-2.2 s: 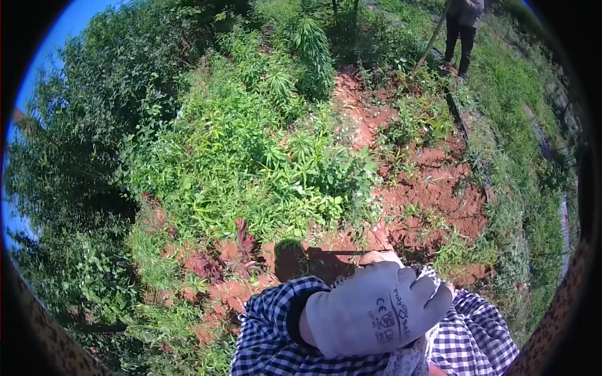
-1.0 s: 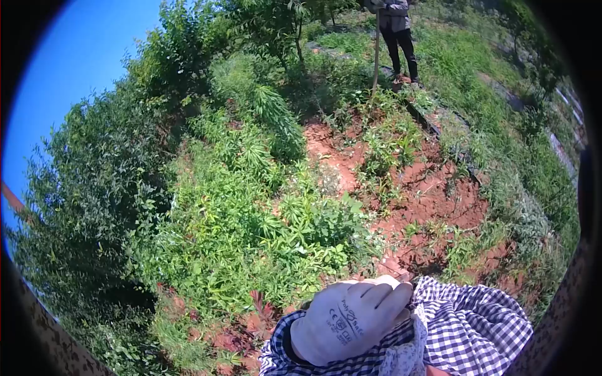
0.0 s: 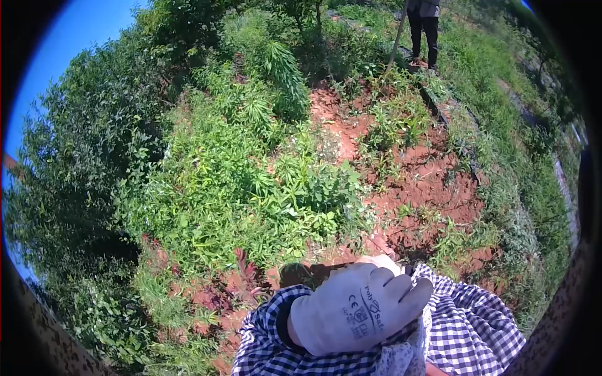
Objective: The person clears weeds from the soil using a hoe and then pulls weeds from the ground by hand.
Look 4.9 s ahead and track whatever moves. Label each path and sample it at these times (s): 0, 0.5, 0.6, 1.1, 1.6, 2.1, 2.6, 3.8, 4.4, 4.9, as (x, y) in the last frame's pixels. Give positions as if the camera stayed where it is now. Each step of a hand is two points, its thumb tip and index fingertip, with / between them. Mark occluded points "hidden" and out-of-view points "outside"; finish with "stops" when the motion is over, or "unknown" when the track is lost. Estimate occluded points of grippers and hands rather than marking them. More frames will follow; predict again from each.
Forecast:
left hand: (409, 307)/(419, 288) (397, 335)/(402, 318) (386, 350)/(388, 336) (398, 326)/(398, 316) (405, 316)/(410, 304) (406, 316)/(410, 301) (401, 329)/(411, 306) (403, 326)/(421, 303) (405, 322)/(413, 305) (402, 317)/(412, 304)
right hand: (362, 285)/(353, 267) (371, 296)/(358, 276) (368, 297)/(356, 280) (361, 297)/(354, 281) stops

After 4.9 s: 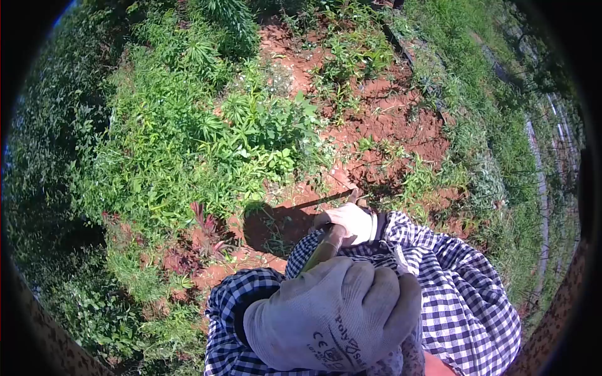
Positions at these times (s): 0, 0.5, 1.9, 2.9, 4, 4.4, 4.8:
long-handled hoe: (328, 245) (329, 247) (327, 247) (309, 226) (339, 220) (334, 226) (342, 235)
left hand: (392, 296)/(406, 281) (386, 313)/(408, 281) (381, 317)/(404, 284) (272, 263)/(270, 248) (323, 297)/(313, 290) (331, 307)/(325, 306) (322, 330)/(320, 326)
right hand: (330, 242)/(319, 225) (332, 244)/(320, 226) (329, 244)/(317, 226) (327, 224)/(323, 210) (334, 189)/(337, 192) (324, 232)/(328, 234) (335, 226)/(338, 229)

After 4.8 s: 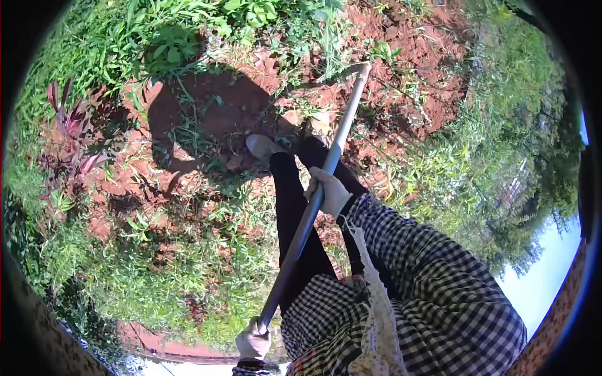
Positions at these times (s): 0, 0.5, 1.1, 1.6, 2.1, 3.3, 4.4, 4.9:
long-handled hoe: (320, 193) (322, 173) (313, 206) (310, 136) (343, 117) (355, 46) (296, 131) (373, 34)
left hand: (265, 329)/(260, 322) (277, 291)/(271, 285) (269, 314)/(266, 311) (279, 238)/(272, 234) (302, 243)/(292, 238) (312, 156)/(302, 148) (304, 252)/(297, 247) (316, 172)/(307, 162)
right hand: (313, 169)/(315, 179) (328, 113)/(331, 122) (305, 175)/(310, 182) (316, 55)/(314, 61) (339, 62)/(343, 74) outside (279, 70)/(286, 75) unknown

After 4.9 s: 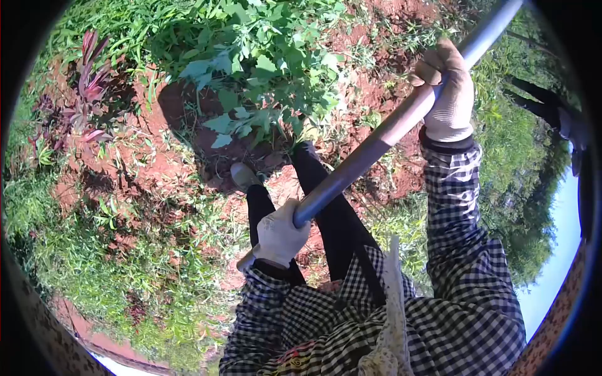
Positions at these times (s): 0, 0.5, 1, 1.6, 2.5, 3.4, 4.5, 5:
long-handled hoe: (381, 141) (318, 182) (315, 172) (347, 196) (210, 206) (214, 204) (203, 217) (197, 218)
tall broad-leaved weed: (262, 85) (262, 85) (262, 85) (262, 85) (262, 85) (303, 78) (319, 160) hidden
left hand: (301, 219)/(295, 209) (283, 318)/(274, 313) (285, 288)/(276, 284) (278, 346)/(268, 343) (256, 286)/(247, 287) (256, 276)/(249, 274) (230, 286)/(223, 285) (223, 288)/(215, 285)
right hand: (438, 50)/(429, 48) (307, 151)/(310, 161) (321, 113)/(325, 120) (332, 198)/(344, 210) (345, 96)/(342, 73) (343, 108)/(346, 108) (360, 216)/(366, 210) (346, 278)/(346, 275)

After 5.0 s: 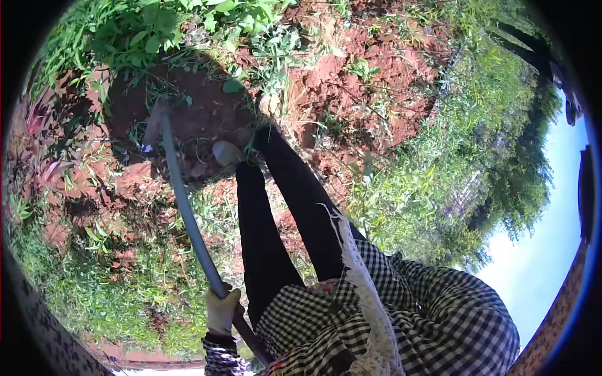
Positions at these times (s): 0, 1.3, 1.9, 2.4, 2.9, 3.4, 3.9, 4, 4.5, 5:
long-handled hoe: (188, 221) (281, 187) (346, 127) (304, 154) (292, 159) (290, 180) (324, 178) (313, 162) (285, 239) (338, 218)
left hand: (237, 291)/(228, 288) (278, 314)/(260, 313) (244, 308)/(235, 304) (263, 323)/(255, 323) (272, 329)/(261, 325) (279, 337)/(269, 335) (263, 333)/(257, 329) (263, 328)/(256, 325) (274, 374)/(259, 371) (255, 349)/(250, 345)
right hand: (363, 244)/(362, 240) (269, 191)/(257, 197) (390, 55)/(386, 60) (310, 88)/(313, 98) (286, 97)/(290, 109) (288, 108)/(288, 115) (329, 111)/(330, 117) (319, 90)/(321, 99) (278, 197)/(285, 204) (362, 152)/(363, 160)

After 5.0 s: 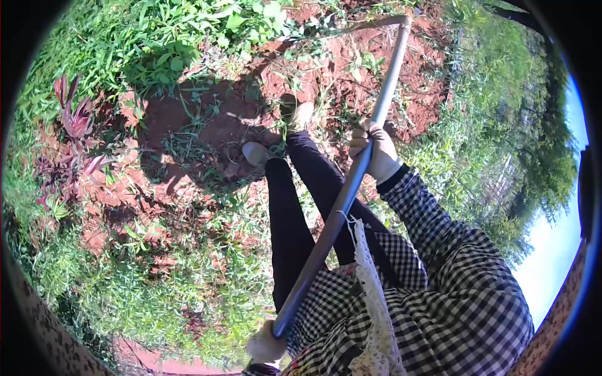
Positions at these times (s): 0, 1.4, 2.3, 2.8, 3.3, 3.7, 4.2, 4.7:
long-handled hoe: (352, 183) (303, 146) (238, 164) (329, 21) (317, 50) (339, 57) (273, 99) (334, 64)
left hand: (281, 332)/(276, 328) (291, 299)/(279, 294) (316, 333)/(306, 331) (305, 235)/(292, 227) (307, 267)/(287, 267) (283, 267)/(274, 255) (285, 298)/(270, 302) (272, 232)/(265, 224)
right hand: (364, 120)/(367, 127) (297, 85)/(298, 95) (210, 121)/(216, 126) outside (307, 7)/(311, 10) (333, 14)/(336, 19) (261, 56)/(263, 62) outside/(345, 3)

